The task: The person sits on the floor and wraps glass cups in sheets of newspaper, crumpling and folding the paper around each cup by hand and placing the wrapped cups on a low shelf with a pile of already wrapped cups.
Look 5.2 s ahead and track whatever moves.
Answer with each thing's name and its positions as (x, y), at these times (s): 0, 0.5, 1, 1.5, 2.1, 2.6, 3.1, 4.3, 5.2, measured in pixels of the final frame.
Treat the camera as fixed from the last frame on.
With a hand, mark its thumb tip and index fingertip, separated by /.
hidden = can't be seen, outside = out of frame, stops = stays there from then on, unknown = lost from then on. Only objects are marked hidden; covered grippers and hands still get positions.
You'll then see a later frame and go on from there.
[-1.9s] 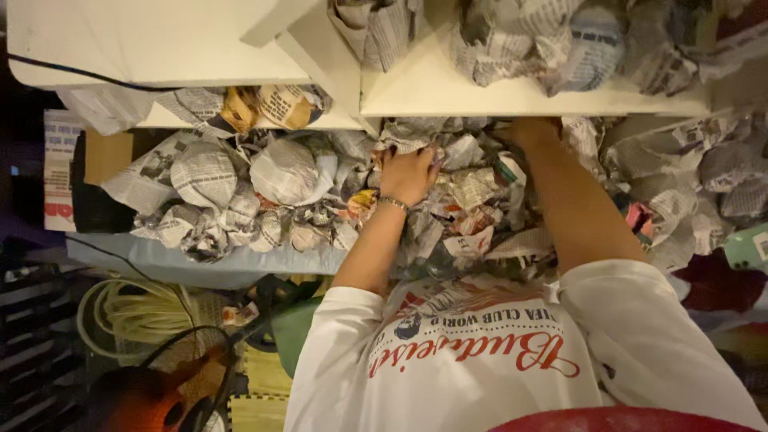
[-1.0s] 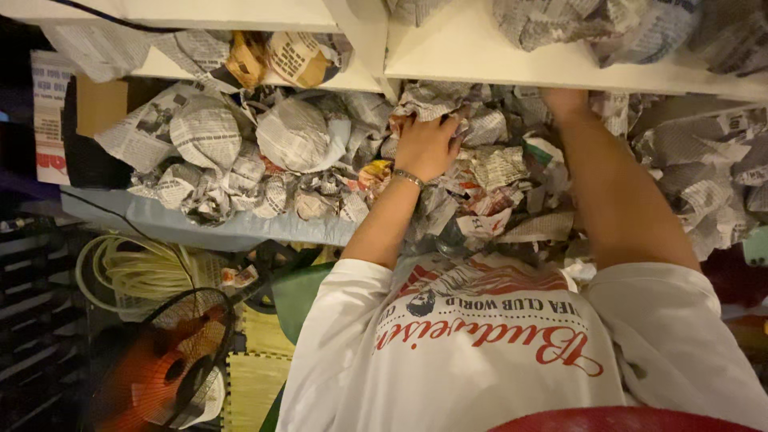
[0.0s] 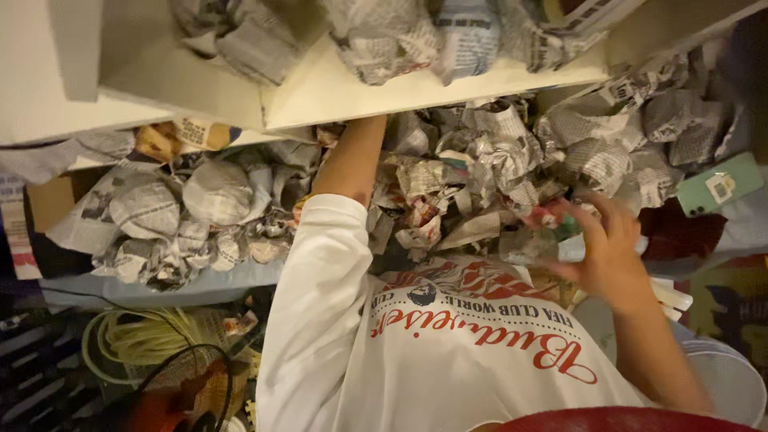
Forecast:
newspaper sheet with red headline: hidden hidden hidden hidden hidden hidden (445, 195) (479, 179) (420, 203)
crumpled black-and-white newspaper sheet: (504, 142) (494, 131) (501, 166) (492, 145) (492, 145) (477, 133) hidden (479, 126) (479, 126)
left hand: (407, 45)/(392, 43) (480, 141)/(462, 106) (504, 131)/(538, 112) (383, 118)/(379, 74) (426, 148)/(422, 143) (461, 110)/(459, 73) (401, 118)/(410, 103) (471, 233)/(455, 176) (388, 196)/(395, 188)
right hand: (541, 262)/(567, 205) (517, 204)/(522, 180) (426, 181)/(429, 148) (416, 206)/(422, 159) (428, 172)/(436, 170) (421, 189)/(426, 166) (444, 100)/(463, 71) (482, 194)/(509, 200) (459, 230)/(490, 158)

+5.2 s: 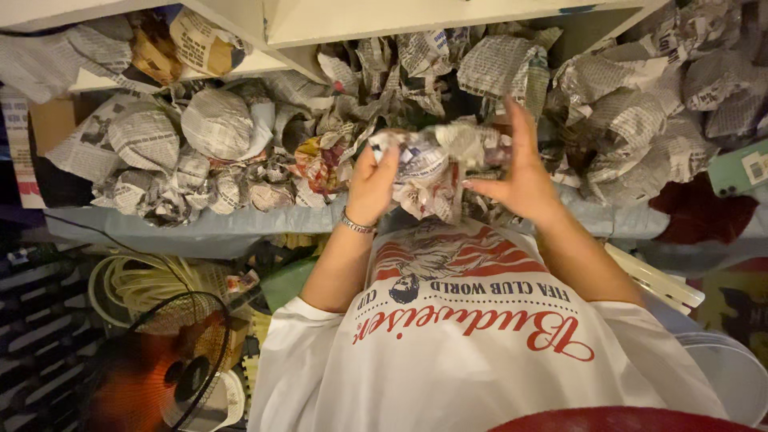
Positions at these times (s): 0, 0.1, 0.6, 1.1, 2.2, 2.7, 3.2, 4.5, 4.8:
newspaper sheet with red headline: (430, 162) (418, 163) (431, 143) (407, 178) (339, 181) (338, 167) (317, 166) (333, 160) (339, 148)
torn red-printed newspaper scrap: hidden hidden (499, 186) (536, 157) hidden hidden hidden (529, 148) (529, 148)
crumpled black-and-white newspaper sheet: (504, 68) (504, 68) (504, 68) (504, 68) (510, 41) (422, 54) (445, 42) (506, 49) (441, 129)
left hand: (395, 145)/(403, 137) (374, 136)/(384, 145) (405, 142)/(414, 142) (356, 156)/(358, 156) (303, 214)/(320, 193) (300, 197)/(314, 181) (272, 201)/(288, 178) (300, 197)/(314, 178) (304, 182)/(322, 161)
right hand: (467, 184)/(511, 102) (459, 178)/(476, 122) (491, 150)/(492, 153) (557, 132)/(550, 116) (428, 82)/(423, 76) (464, 96)/(454, 67) (488, 79)/(498, 65) (487, 85)/(491, 78) (505, 125)/(502, 120)

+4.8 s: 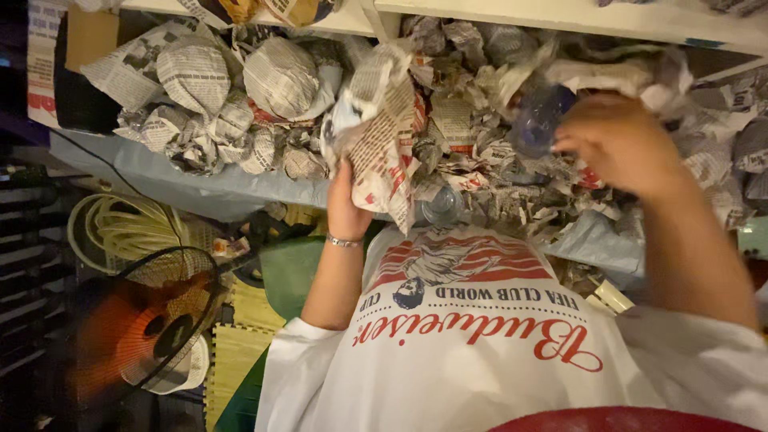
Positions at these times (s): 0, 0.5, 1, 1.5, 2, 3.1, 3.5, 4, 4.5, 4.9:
newspaper sheet with red headline: (378, 134) (448, 123) (443, 114) (452, 115) (436, 109) (409, 119) (362, 117) (395, 127) (458, 112) (462, 113)
blue glass cup: (542, 118) (464, 185) (435, 156) (466, 157) (463, 159) (530, 125) (536, 122) stops
clear glass cup: (440, 204) (440, 204) (440, 204) (440, 204) (440, 204) (440, 204) (434, 203) (485, 199) (481, 177) (483, 178)
left hand: (344, 161)/(364, 144) (387, 158)/(425, 127) (403, 158)/(440, 140) (443, 179)/(436, 139) (427, 147)/(421, 122) (350, 137)/(386, 117) (301, 144)/(332, 114) (332, 135)/(370, 111) (396, 117)/(432, 108) (404, 118)/(435, 115)
right hand: (565, 147)/(563, 142) (492, 207)/(489, 192) (518, 145)/(533, 106) (457, 212)/(503, 144) (458, 199)/(489, 129) (519, 140)/(538, 123) (466, 223)/(463, 221) (520, 206)/(514, 205) (512, 195)/(509, 186) (509, 190)/(506, 184)

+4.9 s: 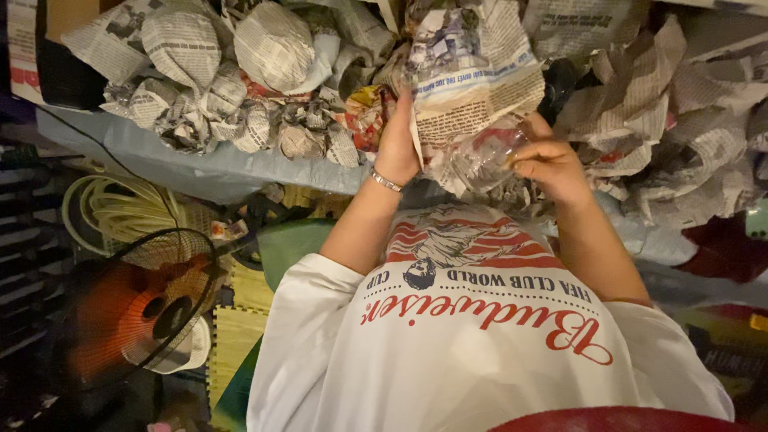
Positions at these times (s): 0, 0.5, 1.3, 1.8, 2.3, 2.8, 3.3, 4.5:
newspaper sheet with red headline: (468, 84) (491, 117) (482, 112) (483, 122) (480, 115) (454, 137) (461, 132) (454, 131)
clear glass cup: (490, 154) (493, 149) (471, 157) (471, 162) (472, 166) hidden hidden hidden
left hand: (406, 91)/(439, 88) (470, 183)/(463, 146) (453, 158)/(455, 154) (430, 156)/(434, 138) (462, 200)/(460, 164) (445, 170)/(444, 157) (452, 189)/(452, 157) (457, 166)/(445, 131)
right hand: (516, 167)/(513, 161) (516, 164)/(508, 166) (481, 182)/(475, 147) (496, 173)/(516, 134) (482, 208)/(493, 142) (506, 174)/(516, 149) (473, 195)/(494, 128) (461, 192)/(497, 122)

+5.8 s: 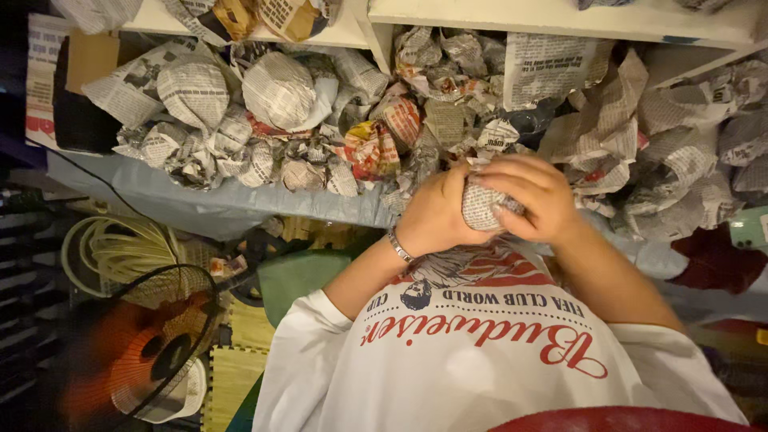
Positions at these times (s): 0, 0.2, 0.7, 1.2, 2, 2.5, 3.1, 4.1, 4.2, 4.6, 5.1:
newspaper sheet with red headline: (486, 202) (483, 200) (493, 205) (470, 224) (469, 186) (474, 179) (479, 179) (496, 205) stops
left hand: (498, 231)/(470, 167) (496, 225)/(466, 161) (497, 234)/(491, 176) (459, 222)/(467, 190) (475, 223)/(452, 158) (481, 216)/(445, 153) (480, 213)/(455, 154) (498, 230)/(483, 178) (497, 229)/(483, 179) (478, 210)/(489, 188) (488, 216)/(485, 188)
right hand: (491, 205)/(480, 178) (502, 178)/(487, 173) (513, 179)/(499, 140) (481, 223)/(481, 168) outside outside (751, 140)/(739, 122) (507, 169)/(501, 148) (509, 169)/(502, 144) (514, 181)/(514, 165) (516, 198)/(494, 168)

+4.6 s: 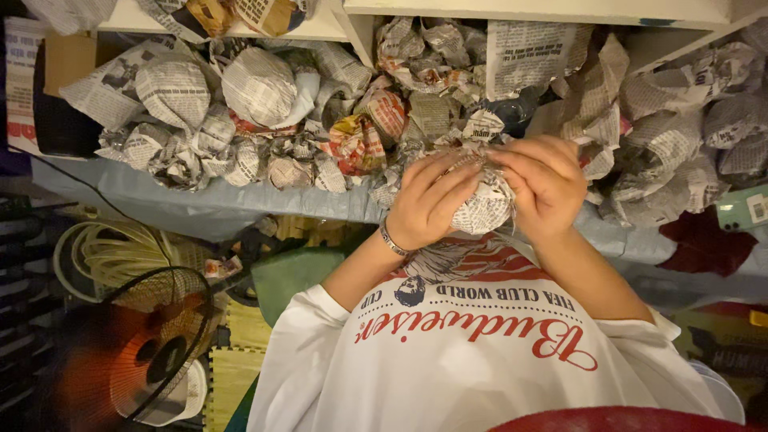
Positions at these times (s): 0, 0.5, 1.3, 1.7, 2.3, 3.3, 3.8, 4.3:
newspaper sheet with red headline: (482, 200) (479, 199) (471, 163) (462, 190) (458, 227) (454, 228) (466, 177) (478, 170)
left hand: (465, 199)/(473, 177) (475, 205)/(470, 177) (480, 202)/(455, 137) (459, 208)/(453, 149) (441, 212)/(483, 192) (428, 195)/(490, 201) (436, 143)/(476, 146) (477, 218)/(447, 150)
right hand: (498, 169)/(498, 153) (501, 186)/(478, 156) (506, 165)/(497, 115) (520, 166)/(501, 137) (495, 210)/(477, 175) (494, 218)/(478, 167) (468, 226)/(471, 153) (482, 184)/(482, 152)

